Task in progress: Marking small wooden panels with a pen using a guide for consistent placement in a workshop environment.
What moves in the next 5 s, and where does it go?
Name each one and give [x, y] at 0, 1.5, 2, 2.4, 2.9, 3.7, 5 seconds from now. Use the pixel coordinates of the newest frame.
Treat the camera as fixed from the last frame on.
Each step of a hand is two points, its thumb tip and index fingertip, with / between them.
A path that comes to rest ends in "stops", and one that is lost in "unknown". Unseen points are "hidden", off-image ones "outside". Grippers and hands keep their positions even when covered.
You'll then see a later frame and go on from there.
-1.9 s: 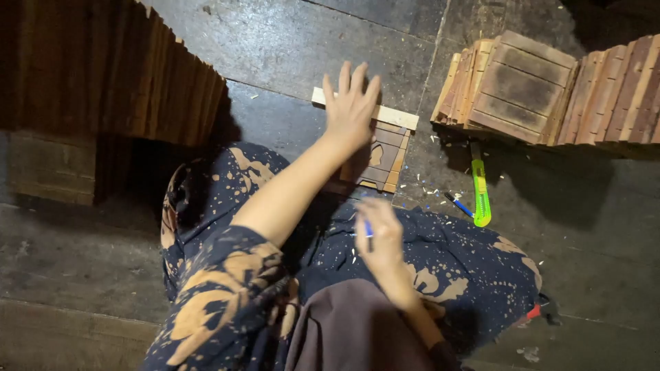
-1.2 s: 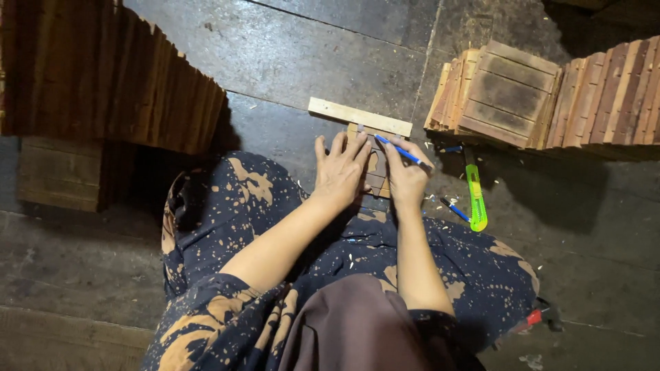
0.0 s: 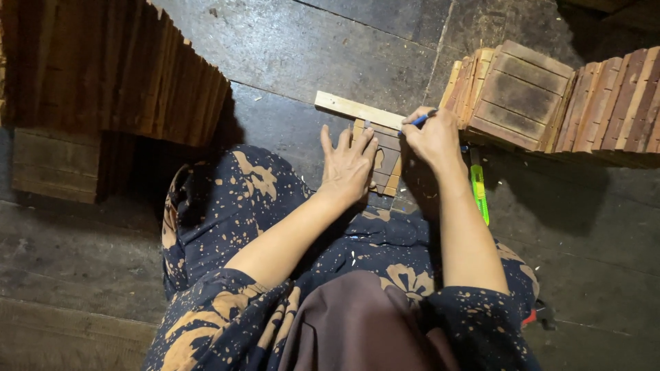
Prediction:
blue pen: [419, 121] [399, 184] [400, 183] [399, 172] [392, 197] [387, 166] [355, 183]
left hand: [370, 184]/[373, 140] [369, 180]/[373, 138] [366, 181]/[373, 139] [367, 180]/[374, 139] [367, 178]/[374, 138] [368, 170]/[376, 143] [373, 168]/[387, 146]
right hand: [408, 128]/[405, 123] [387, 171]/[385, 170] [385, 174]/[386, 172] [385, 170]/[384, 166] [387, 185]/[382, 177] [374, 172]/[374, 169] [366, 174]/[368, 177]

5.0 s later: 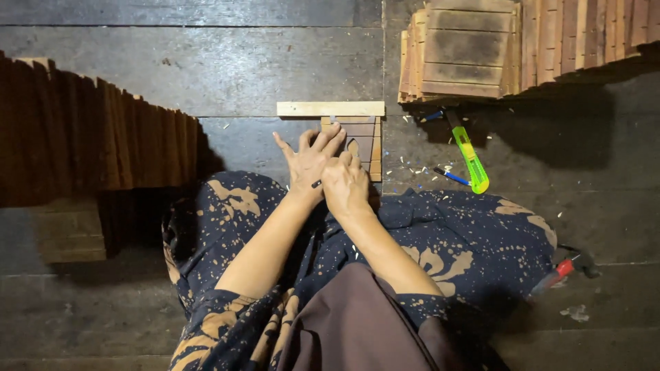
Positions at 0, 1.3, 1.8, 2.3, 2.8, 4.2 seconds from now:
blue pen: [328, 177] [363, 124] [422, 179] [365, 209] [351, 221] [370, 180]
dark template with cutout: [353, 147] [344, 149] [341, 153] [338, 153] [336, 152] [366, 158]
left hand: [339, 158]/[345, 133] [345, 174]/[339, 133] [339, 159]/[340, 130] [338, 169]/[342, 132] [339, 170]/[340, 132] [335, 153]/[333, 129]
right hand: [335, 166]/[338, 168] [358, 141]/[355, 138] [423, 166]/[405, 158] [349, 198]/[346, 191] [335, 209]/[329, 207] [373, 187]/[375, 159]

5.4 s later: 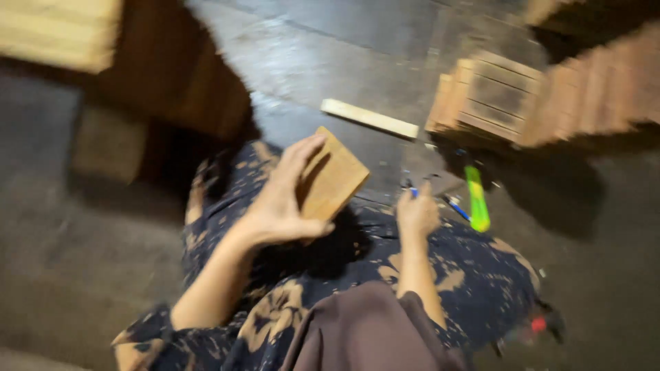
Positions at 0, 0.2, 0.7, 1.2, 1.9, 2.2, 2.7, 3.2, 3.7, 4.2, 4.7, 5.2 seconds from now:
blue pen: [414, 193] [423, 195] [430, 196] [419, 197] [504, 142] [511, 161] [425, 201] [385, 203] [411, 198] [413, 194] [414, 189] [400, 189]
dark template with cutout: [438, 185] [429, 185] [434, 183] [437, 184] [444, 186] [444, 186] [444, 186] [444, 186] [444, 186] [444, 185] [397, 171] [373, 159]
light grooved wooden panel: [330, 177] [178, 206] [116, 129] [109, 150] stops
dark-stained grooved wooden panel: [500, 96] [500, 96] [500, 96] [500, 96] [500, 96] [511, 104] [414, 166] [381, 171] stops
left hand: [328, 232]/[324, 141] [225, 253]/[190, 157] [163, 163]/[110, 100] [142, 169]/[100, 118] [363, 198]/[371, 178] [363, 176]/[361, 157] [373, 170]/[371, 154] [362, 187]/[356, 155] [357, 198]/[364, 155] [358, 199]/[364, 155] [362, 179]/[363, 148] [366, 182]/[365, 148]
right hand: [409, 193]/[427, 187] [420, 195]/[437, 188] [425, 197]/[443, 188] [414, 198]/[432, 188] [461, 128]/[528, 122] [460, 127]/[526, 119] [375, 197]/[427, 179] [369, 207]/[392, 186] [385, 192]/[415, 186] [416, 181]/[458, 185] [383, 192]/[420, 171] [373, 192]/[403, 179]

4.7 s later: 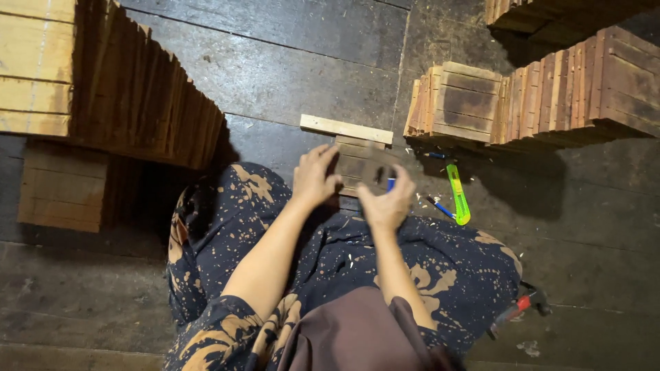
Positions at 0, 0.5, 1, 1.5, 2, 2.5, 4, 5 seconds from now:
blue pen: [391, 184] [377, 185] [374, 190] [402, 177] [389, 167] [395, 199] [359, 204] hidden
dark template with cutout: [379, 173] [355, 163] [359, 164] [359, 157] [357, 148] [361, 161] [368, 161] [378, 162]
left hand: [339, 180]/[337, 148] [344, 182]/[338, 149] [348, 194]/[345, 155] [350, 190]/[347, 154] [350, 190]/[347, 155] [350, 189]/[348, 154] [343, 160]/[345, 156] [344, 132]/[350, 112]
right hand: [361, 190]/[394, 166] [350, 191]/[378, 175] [353, 194]/[374, 180] [410, 171]/[403, 169] [383, 167]/[384, 162] [389, 197]/[387, 194] [353, 202]/[349, 194] [327, 177]/[330, 162]

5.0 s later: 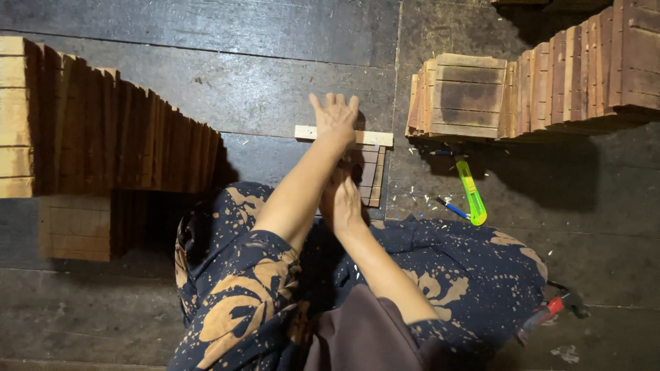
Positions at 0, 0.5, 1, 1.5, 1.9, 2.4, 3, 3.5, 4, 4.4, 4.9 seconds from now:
blue pen: hidden hidden hidden [386, 205] [371, 153] [362, 139] [363, 128] [373, 190] [364, 185] [370, 186] [371, 184]
left hand: [345, 133]/[348, 112] [347, 129]/[347, 111] [347, 133]/[348, 110] [335, 173]/[345, 155] [332, 178]/[345, 158] [335, 177]/[344, 159] [333, 175]/[344, 156] [338, 181]/[348, 158] [342, 188]/[345, 160] [337, 181]/[347, 161] [334, 179]/[346, 162]
right hand: [329, 183]/[331, 167] [335, 199]/[330, 195] [339, 196]/[333, 187] [376, 204]/[376, 202] [359, 150]/[362, 146] [352, 143]/[353, 136] [369, 136]/[362, 135] [366, 184]/[363, 180] [359, 179]/[355, 173] [361, 182]/[357, 180] [361, 180]/[358, 179]

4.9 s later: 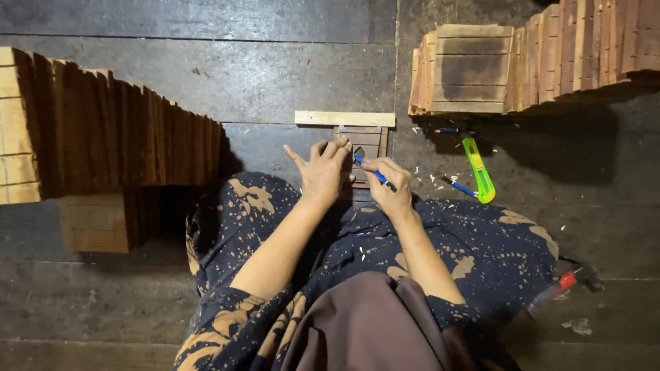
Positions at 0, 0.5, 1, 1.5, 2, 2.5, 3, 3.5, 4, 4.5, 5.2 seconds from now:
blue pen: [375, 173] [376, 170] [373, 181] [361, 158] [362, 156] [366, 162] [366, 162] [366, 163] [367, 162] [370, 149] [375, 132]
left hand: [338, 169]/[350, 151] [344, 172]/[349, 148] [347, 176]/[348, 150] [346, 172]/[350, 149] [345, 166]/[351, 152] [344, 164]/[352, 151] [344, 166]/[352, 150] [342, 163]/[355, 149] [343, 162]/[355, 151] [349, 165]/[355, 151] [350, 176]/[352, 150]
right hand: [364, 169]/[362, 169] [365, 169]/[362, 167] [367, 178]/[360, 176] [357, 172]/[355, 166] [350, 166]/[350, 170] [350, 172]/[351, 175] [350, 173]/[352, 175] [350, 174]/[351, 177] [350, 174]/[352, 177] [347, 172]/[351, 174] [366, 140]/[368, 143]

